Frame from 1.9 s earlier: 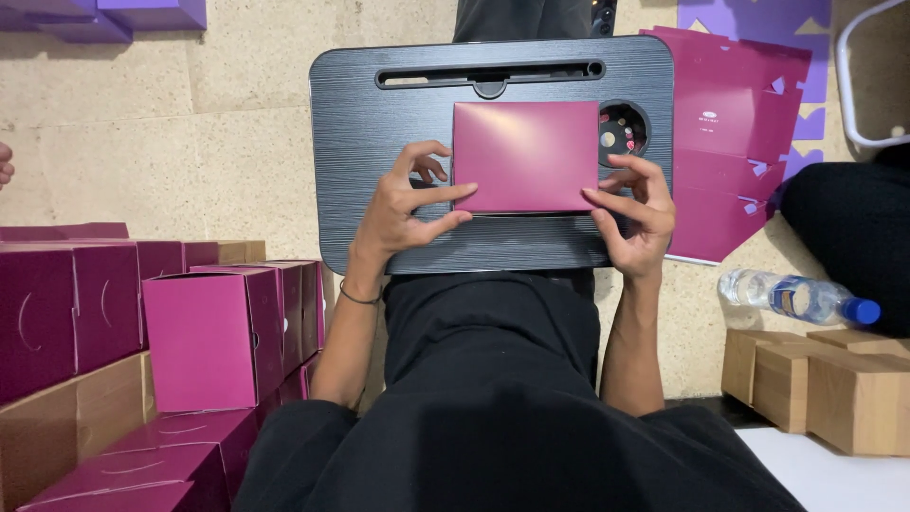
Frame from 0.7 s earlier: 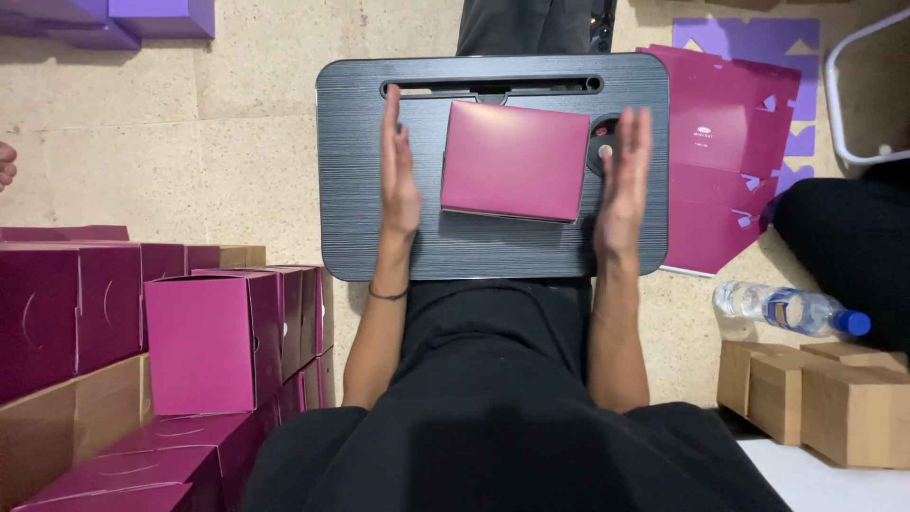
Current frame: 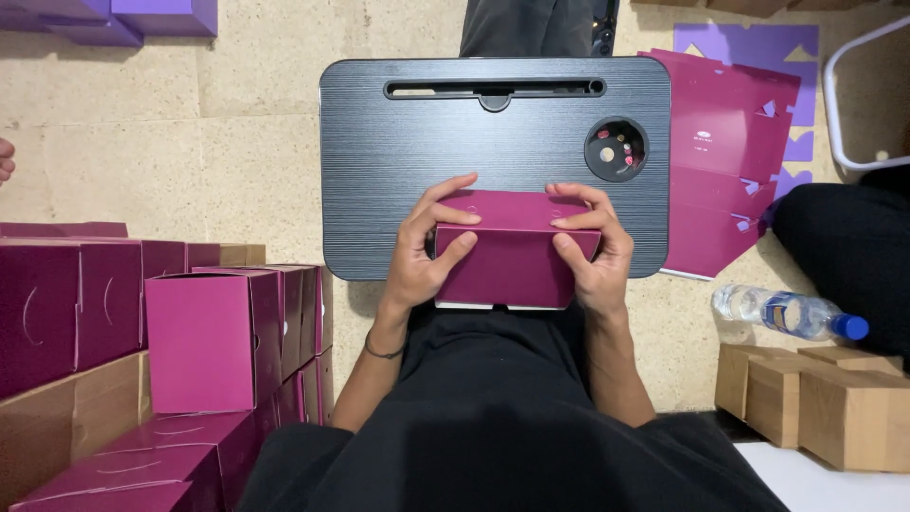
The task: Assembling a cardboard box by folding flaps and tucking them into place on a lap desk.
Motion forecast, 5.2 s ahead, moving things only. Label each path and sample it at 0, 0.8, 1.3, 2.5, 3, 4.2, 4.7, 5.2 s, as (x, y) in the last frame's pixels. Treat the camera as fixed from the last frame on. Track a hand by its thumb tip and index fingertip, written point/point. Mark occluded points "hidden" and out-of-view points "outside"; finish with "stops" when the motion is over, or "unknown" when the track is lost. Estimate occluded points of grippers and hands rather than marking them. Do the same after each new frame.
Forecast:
assembled magenta cardboard box: (512, 247) (446, 209) (345, 207) hidden hidden hidden hidden hidden
flat magenta box blank with white inside: (721, 162) (721, 162) (721, 162) (721, 162) (721, 162) (728, 165) (742, 160) (748, 159)
left hand: (476, 237)/(479, 220) (379, 185)/(388, 177) (367, 221)/(369, 182) (442, 199)/(446, 183) (489, 207)/(473, 157) stops
right hand: (553, 236)/(556, 227) (528, 241)/(540, 184) (454, 210)/(450, 177) (603, 118)/(608, 92) (651, 218)/(662, 188) (658, 205)/(659, 220) (685, 189)/(686, 193) (695, 186)/(696, 190)

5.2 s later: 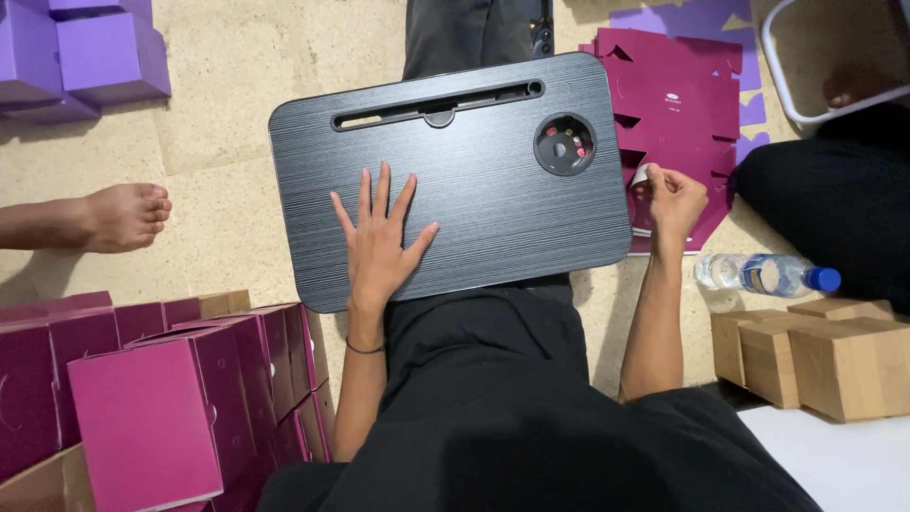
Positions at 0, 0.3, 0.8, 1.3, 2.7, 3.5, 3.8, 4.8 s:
flat magenta box blank with white inside: (675, 137) (689, 107) (733, 74) (452, 155) (403, 186) stops
left hand: (440, 224)/(416, 178) (438, 224)/(414, 175) (428, 224)/(433, 197) (351, 214)/(349, 203) (451, 245)/(440, 202) (443, 238)/(439, 198) (442, 238)/(439, 196) (317, 240)/(281, 229)
right hand: (646, 167)/(648, 170) (715, 130)/(701, 151) (723, 188)/(723, 192) (448, 287)/(456, 305) (527, 202)/(523, 164) (434, 149)/(462, 85) (423, 93)/(457, 36) (452, 230)/(486, 168)

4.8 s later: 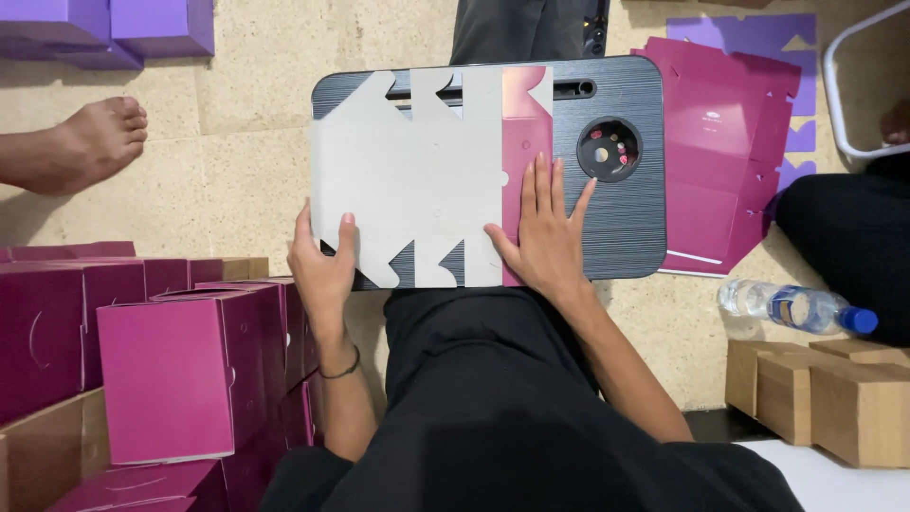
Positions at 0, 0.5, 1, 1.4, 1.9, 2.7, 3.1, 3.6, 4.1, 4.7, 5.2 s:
flat magenta box blank with white inside: (448, 178) (481, 175) (484, 173) (481, 177) (485, 173) (475, 176) (524, 165) (548, 169) (552, 171) stops
left hand: (350, 217)/(315, 201) (489, 230)/(473, 176) (482, 208)/(478, 159) (488, 75)/(477, 18) (497, 232)/(446, 155) (316, 237)/(370, 180) (495, 213)/(470, 148) (531, 230)/(501, 164) (532, 237)/(509, 173) (537, 243)/(525, 183) (531, 238)/(522, 182)
right hand: (484, 224)/(528, 166) (516, 210)/(525, 167) (488, 217)/(494, 169) (491, 219)/(497, 170) (490, 216)/(497, 168) (497, 233)/(517, 174) (538, 236)/(549, 173) (552, 230)/(553, 180) (541, 235)/(564, 174) (634, 189)/(669, 153) (523, 195)/(544, 143)

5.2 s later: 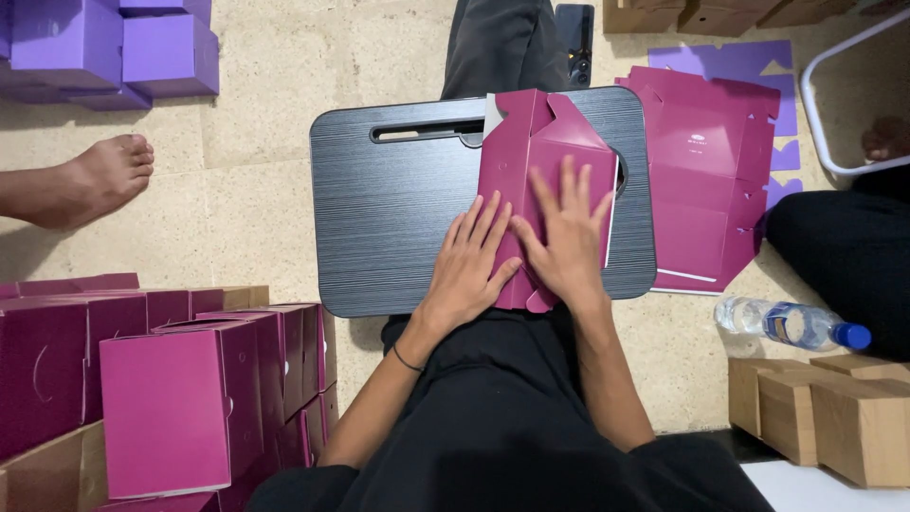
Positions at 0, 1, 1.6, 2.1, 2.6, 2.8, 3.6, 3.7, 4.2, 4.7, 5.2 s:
flat magenta box blank with white inside: (543, 199) (500, 198) (483, 198) (511, 197) (510, 197) (509, 195) (513, 196) (514, 195) (516, 195) (510, 193) (467, 196)
left hand: (521, 259)/(511, 206) (469, 284)/(495, 221) (478, 281)/(441, 200) (517, 280)/(509, 204) (521, 317)/(501, 214) (469, 255)/(476, 211) (475, 127)/(458, 72) (473, 143)/(451, 89) (480, 242)/(447, 195) (494, 279)/(457, 224) (407, 324)/(356, 205)
right hand: (511, 218)/(530, 168) (571, 185)/(561, 158) (497, 238)/(495, 198) (545, 213)/(553, 176) (527, 215)/(534, 178) (481, 220)/(486, 177) (472, 224)/(490, 177) (475, 223)/(489, 177) (478, 222)/(490, 176) (547, 194)/(582, 164) (453, 283)/(433, 208)

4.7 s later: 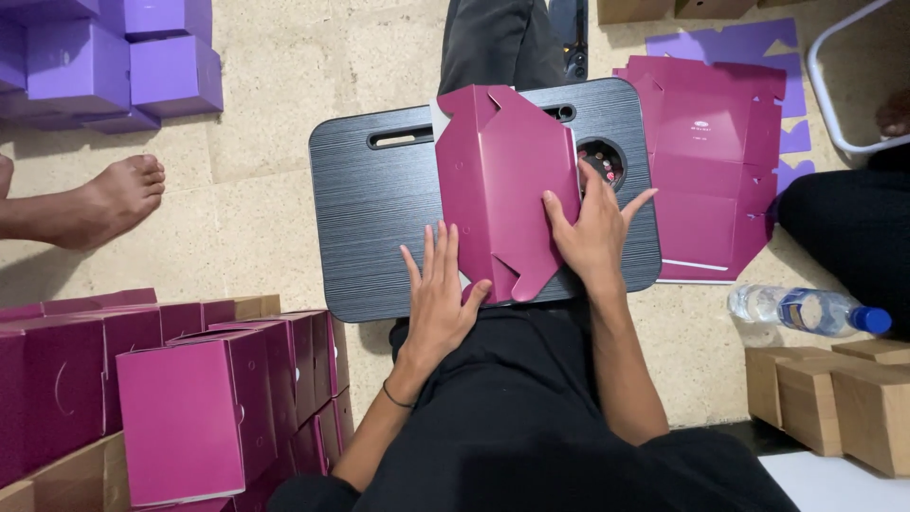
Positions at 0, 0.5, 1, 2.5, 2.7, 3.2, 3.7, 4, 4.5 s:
flat magenta box blank with white inside: (508, 193) (459, 199) (418, 203) (426, 197) (423, 196) (422, 196) (434, 210) (434, 207) (436, 199)
left hand: (495, 280)/(456, 226) (404, 328)/(352, 214) (334, 258)/(283, 232) (499, 310)/(488, 242) (500, 313)/(489, 244) (501, 312)/(487, 247) (493, 320)/(492, 269) (482, 292)/(481, 276) (464, 226)/(433, 194)
right hand: (545, 192)/(579, 161) (449, 286)/(428, 212) (536, 272)/(502, 257) (520, 217)/(561, 198) (516, 210)/(543, 171) (452, 217)/(463, 153) (479, 222)/(488, 179) (505, 214)/(482, 211) (462, 247)/(468, 190)

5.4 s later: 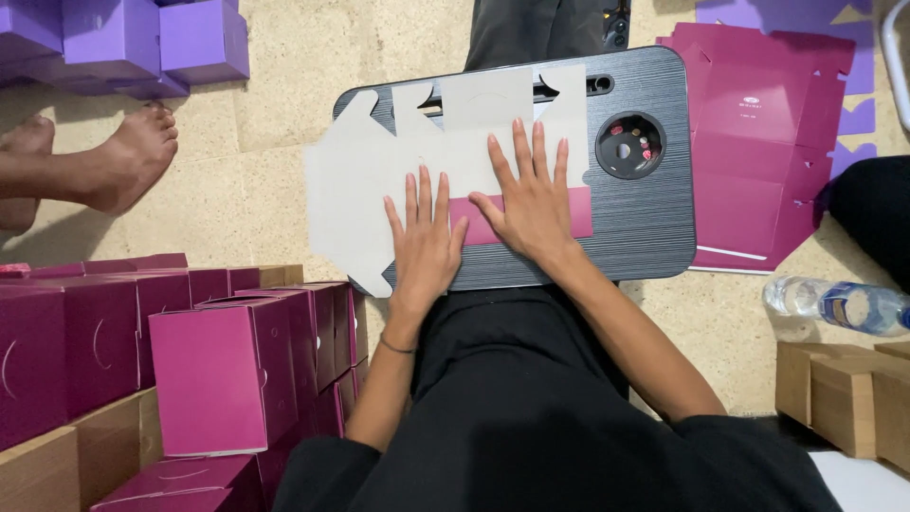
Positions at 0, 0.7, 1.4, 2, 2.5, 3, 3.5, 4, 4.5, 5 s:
flat magenta box blank with white inside: (452, 174) (524, 165) (522, 159) (523, 158) (521, 156) (513, 154) (480, 184) (528, 162) stops
left hand: (467, 218)/(447, 174) (502, 300)/(500, 227) (489, 217)/(467, 176) (480, 229)/(458, 194) (462, 299)/(456, 240) (450, 295)/(450, 247) (409, 327)/(402, 246) (440, 271)/(451, 254) (458, 239)/(381, 205) (428, 239)/(380, 214)
right hand: (467, 196)/(488, 138) (549, 179)/(563, 167) (517, 225)/(523, 217) (508, 235)/(525, 217) (515, 232)/(494, 227) (490, 241)/(479, 229) (451, 266)/(451, 261) (499, 243)/(503, 241) (464, 245)/(494, 239) (462, 243)/(489, 238)

